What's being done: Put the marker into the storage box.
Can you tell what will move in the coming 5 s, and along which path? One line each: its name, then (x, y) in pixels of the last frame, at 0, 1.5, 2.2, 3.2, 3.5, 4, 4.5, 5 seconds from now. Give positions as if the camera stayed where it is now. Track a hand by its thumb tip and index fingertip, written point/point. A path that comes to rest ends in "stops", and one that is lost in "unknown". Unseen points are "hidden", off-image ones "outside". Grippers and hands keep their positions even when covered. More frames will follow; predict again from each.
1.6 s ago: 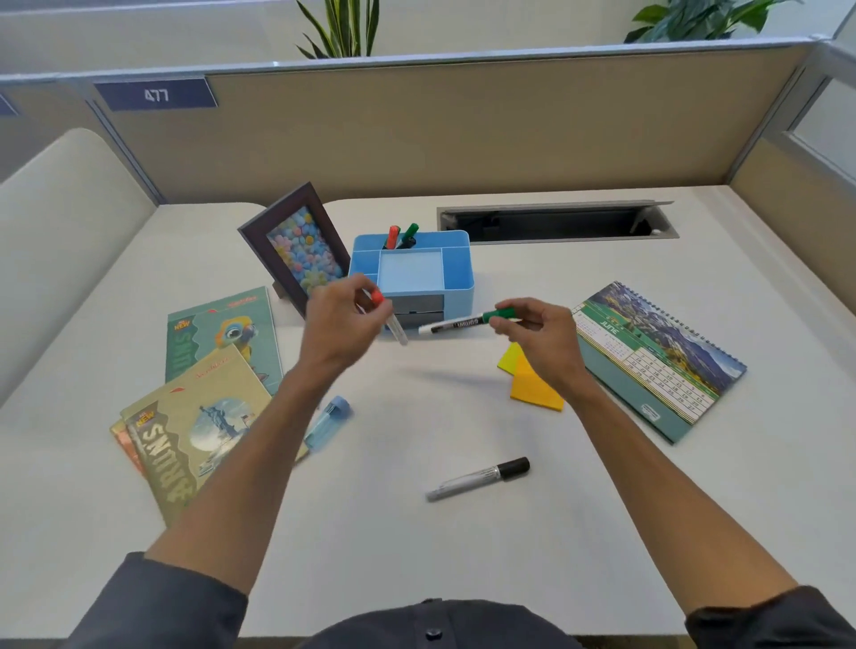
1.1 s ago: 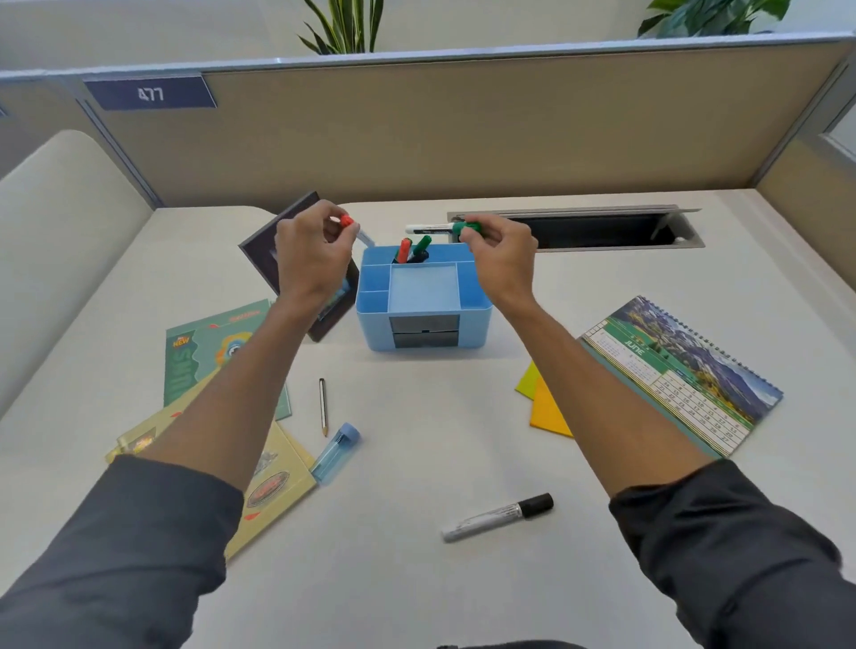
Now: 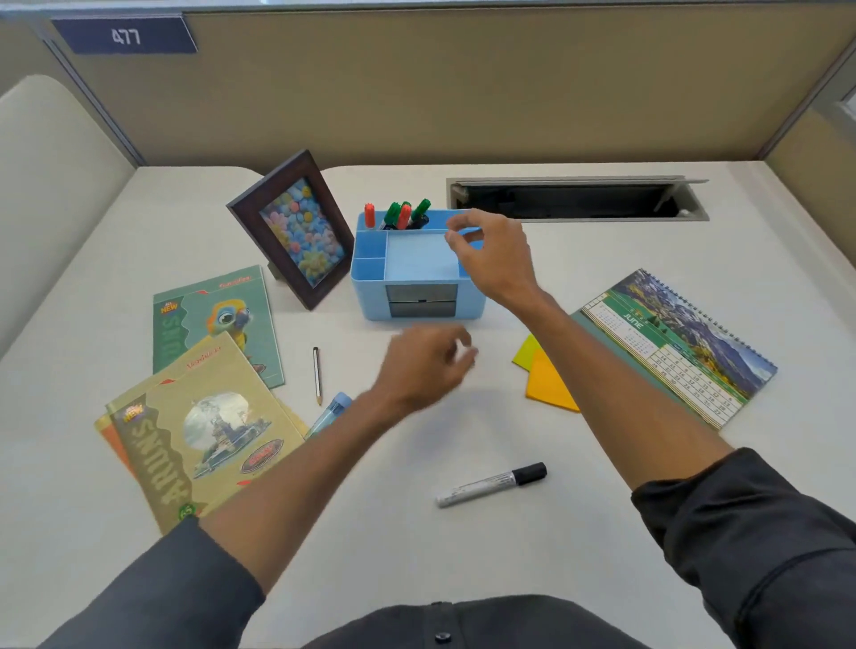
black-capped marker: (492, 484) (433, 290) (405, 166) (383, 204) (376, 197) (378, 201) stops
light blue capped tube: (330, 412) hidden hidden (342, 395) (344, 397) (341, 393) (339, 346) (366, 285)
left hand: (473, 347)/(466, 349) (445, 297)/(434, 283) (361, 381)/(346, 363) (353, 398)/(348, 382) (355, 399)/(351, 383) (354, 395)/(350, 379) (357, 349)/(345, 328) (347, 342)/(323, 321)
right hand: (450, 229)/(449, 227) (438, 287)/(437, 276) (417, 159)/(418, 151) (402, 208)/(399, 170) (390, 198)/(383, 163) (374, 198)/(375, 171) (338, 304)/(351, 299) (370, 276)/(375, 261)

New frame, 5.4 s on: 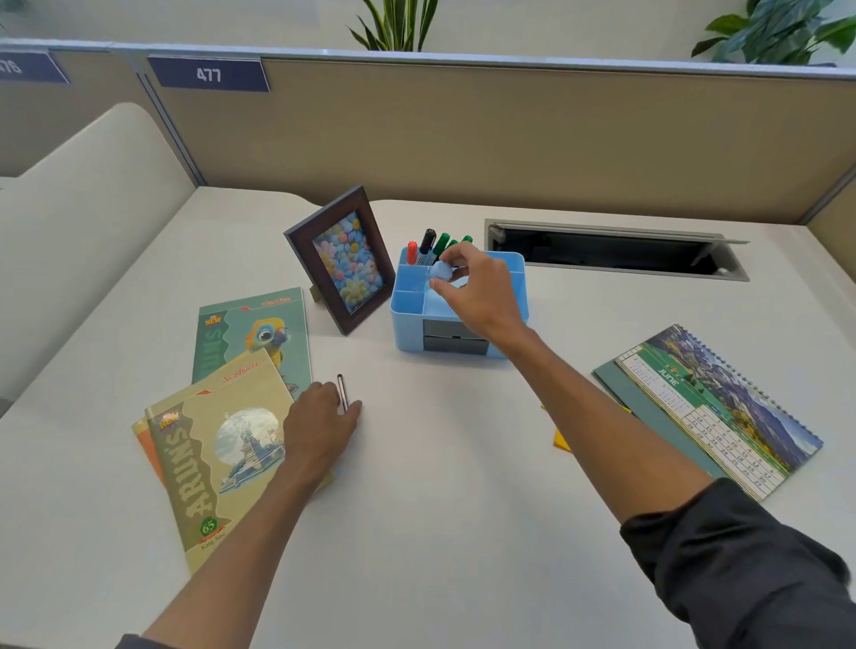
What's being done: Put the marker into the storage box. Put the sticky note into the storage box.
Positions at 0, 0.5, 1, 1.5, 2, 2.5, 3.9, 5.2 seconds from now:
light blue capped tube: (440, 273) (425, 266) (424, 266) (418, 287) (413, 306) stops
short striped pencil: (342, 393) (347, 391) (341, 379) (360, 349) (385, 358) (435, 304) hidden hidden
orange sticky note pad: (560, 440) (560, 440) (560, 440) (560, 440) (560, 440) (560, 440) (560, 440) (640, 412)
yellow sticky note pad: (562, 402) (562, 402) (562, 402) (562, 402) (562, 402) (562, 402) (562, 402) (647, 445)
left hand: (356, 400)/(335, 412) (346, 402)/(337, 417) (344, 394)/(340, 404) (356, 368)/(359, 363) (376, 360)/(386, 354) (380, 359)/(379, 351) (502, 421)/(496, 404) (577, 427)/(578, 384)
right hand: (430, 277)/(443, 261) (414, 270)/(426, 255) (412, 268)/(423, 257) (401, 292)/(411, 268) (400, 364)/(395, 344) (414, 306)/(421, 301) (585, 379)/(587, 371) (625, 408)/(633, 406)

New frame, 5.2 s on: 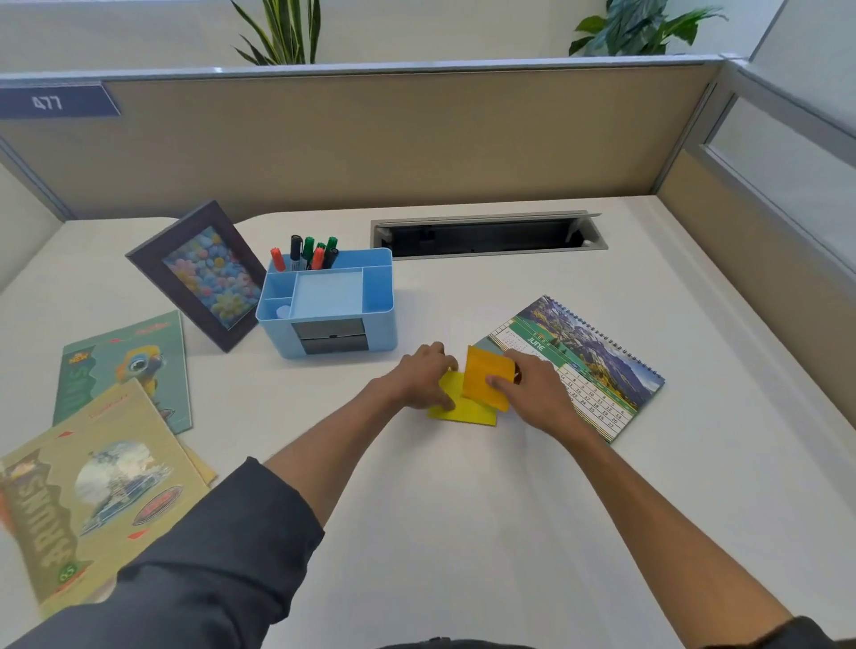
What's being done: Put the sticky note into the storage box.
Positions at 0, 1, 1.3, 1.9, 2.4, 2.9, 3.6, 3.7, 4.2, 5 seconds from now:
orange sticky note pad: (488, 377) (463, 330) (437, 323) (419, 270) (396, 273) (391, 294) (389, 290) (389, 290) (389, 290) (381, 278)
yellow sticky note pad: (461, 403) (385, 363) (358, 354) (334, 287) (347, 266) hidden hidden hidden hidden (361, 273)
left hand: (455, 403)/(456, 363) (384, 361)/(383, 353) (348, 332)/(354, 332) (336, 288)/(313, 269) (357, 269)/(351, 277) (375, 273)/(363, 292) (299, 324)/(283, 307) (291, 327)/(269, 299) (286, 328)/(271, 316) (285, 313)/(273, 304)
right hand: (488, 376)/(495, 374) (477, 322)/(477, 328) (456, 311)/(457, 313) (426, 279)/(444, 256) (395, 276)/(406, 264) (385, 271)/(394, 254) (381, 303)/(397, 278) (377, 313)/(393, 282) (371, 322)/(393, 304) (369, 312)/(385, 300)

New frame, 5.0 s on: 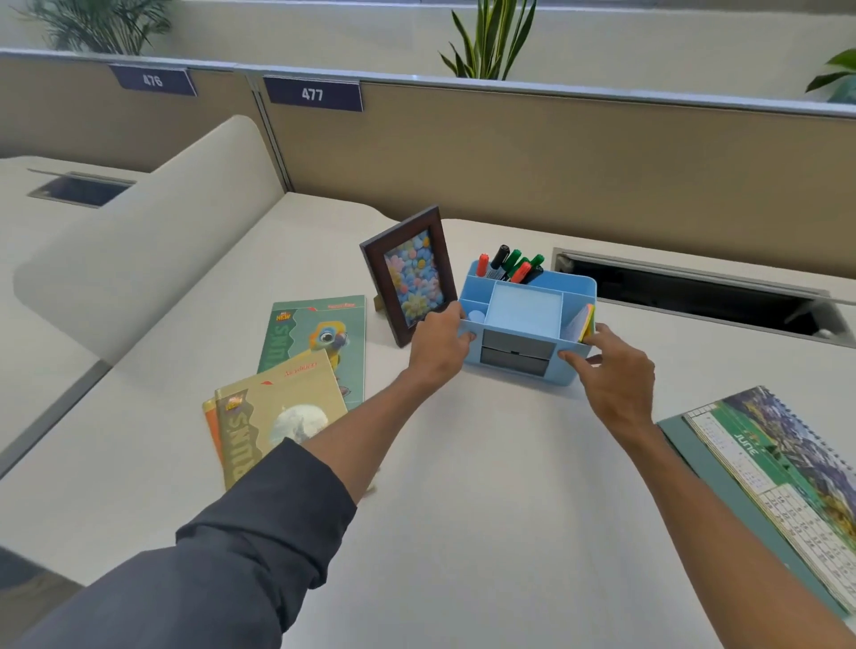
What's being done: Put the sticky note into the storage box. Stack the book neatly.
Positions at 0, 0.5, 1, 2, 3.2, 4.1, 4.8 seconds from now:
red-capped marker: (481, 266) (478, 221) (479, 213) (482, 185) stops
green-capped marker: (510, 262) (502, 219) (493, 212) (494, 184) stops
black-capped marker: (498, 261) (492, 217) (485, 205) (488, 177) stops
light blue capped tube: (476, 316) (474, 267) (466, 258) hidden (456, 221) stops
orange sticky note pad: (587, 322) (572, 270) (558, 255) (548, 227) stops
yellow sticky note pad: (591, 321) (576, 269) (562, 255) (551, 225) hidden hidden hidden
blue desk organizer box: (524, 321) (517, 270) (506, 257) (500, 226) (498, 233) stops
notebook stack with tan cover: (281, 422) (281, 422) (281, 422) (281, 422) (281, 422) (292, 443) (306, 379)
left hand: (475, 331)/(465, 318) (472, 279)/(465, 268) (461, 267)/(456, 265) (458, 241)/(457, 230) (380, 329)/(371, 336) (264, 457)/(222, 470) (253, 393)/(256, 375)
right hand: (562, 354)/(581, 345) (551, 298)/(565, 287) (538, 281)/(557, 261) (527, 247)/(548, 237) (543, 299)/(544, 301) (335, 458)/(364, 443) (345, 403)/(363, 390)

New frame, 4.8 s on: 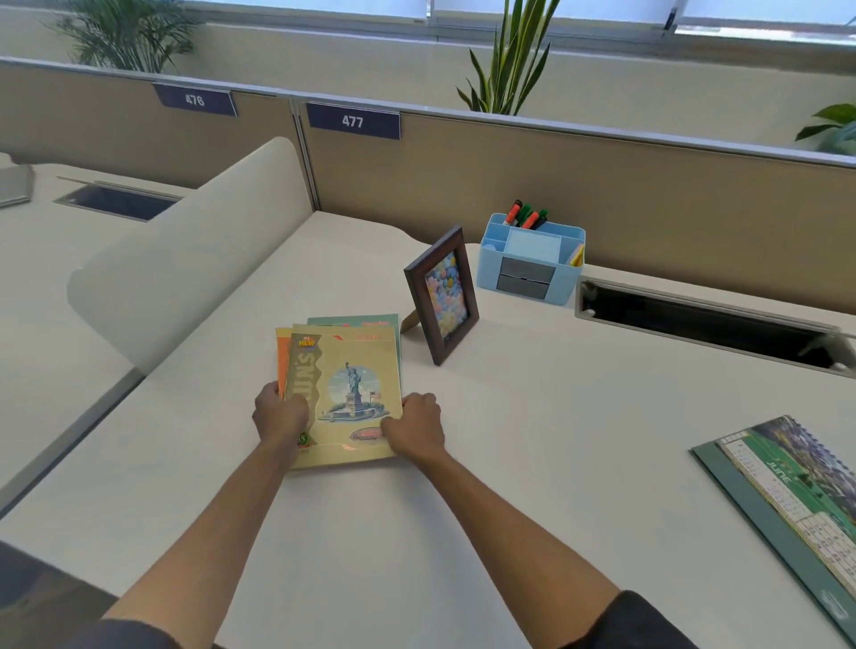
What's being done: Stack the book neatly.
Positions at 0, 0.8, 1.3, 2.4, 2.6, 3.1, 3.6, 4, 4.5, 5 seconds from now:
notebook stack with tan cover: (342, 395) (330, 414) (402, 402) (500, 404) (502, 405) (505, 414) (507, 437) (507, 438) (509, 410) (513, 370)
teal parrot notebook: (353, 368) (327, 395) (402, 362) (496, 389) (498, 390) hidden hidden hidden hidden hidden
left hand: (297, 407)/(298, 389) (306, 417)/(301, 405) (371, 416)/(366, 392) (473, 403)/(463, 379) (466, 406)/(462, 391) (467, 417)/(465, 426) (468, 430)/(439, 421) (477, 512)/(463, 465) (461, 469)/(462, 445) (469, 420)/(464, 400)
right hand: (387, 421)/(403, 407) (364, 427)/(386, 424) (436, 392)/(437, 368) (537, 418)/(543, 388) (544, 422)/(544, 395) (543, 420)/(545, 415) (543, 433)/(568, 466) (529, 529)/(563, 491) (529, 490)/(555, 464) (528, 436)/(554, 418)

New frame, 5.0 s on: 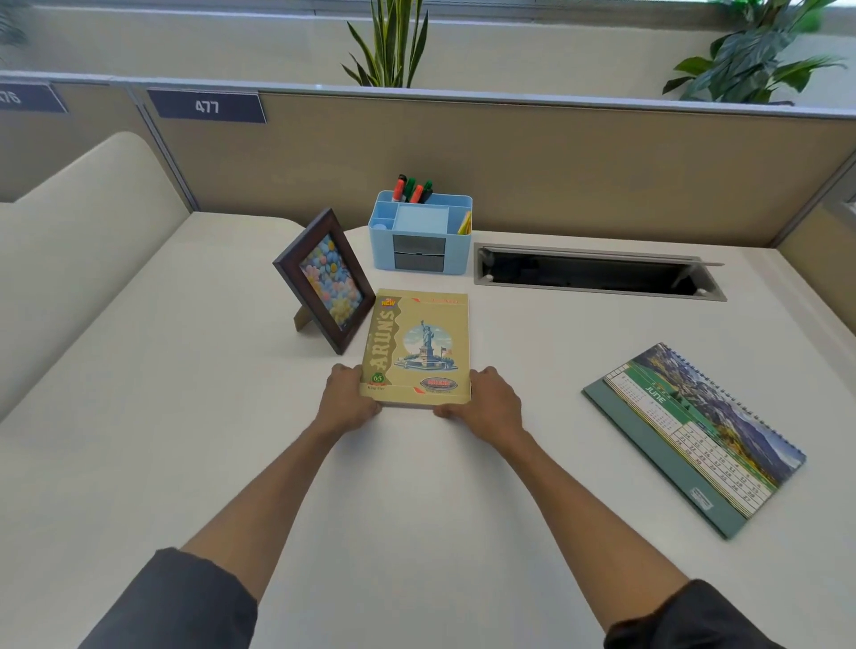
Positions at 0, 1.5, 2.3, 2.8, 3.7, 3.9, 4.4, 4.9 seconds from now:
notebook stack with tan cover: (417, 347) (404, 341) (404, 343) (404, 343) (404, 343) (404, 343) (394, 339) (277, 339)
dark wooden photo frame: (328, 280) (328, 280) (285, 260) (247, 231) (247, 211) stops
left hand: (377, 405)/(370, 386) (344, 362)/(312, 349) (278, 298)/(270, 289) (240, 280)/(234, 275) (256, 293)/(230, 282) (317, 352)/(299, 327) (355, 389)/(338, 353) (232, 397)/(219, 363)
right hand: (433, 409)/(458, 386) (410, 388)/(454, 363) (324, 289)/(337, 272) (289, 269)/(300, 269) (328, 276)/(339, 259) (401, 318)/(442, 309) (397, 396)/(425, 367) (284, 395)/(316, 363)

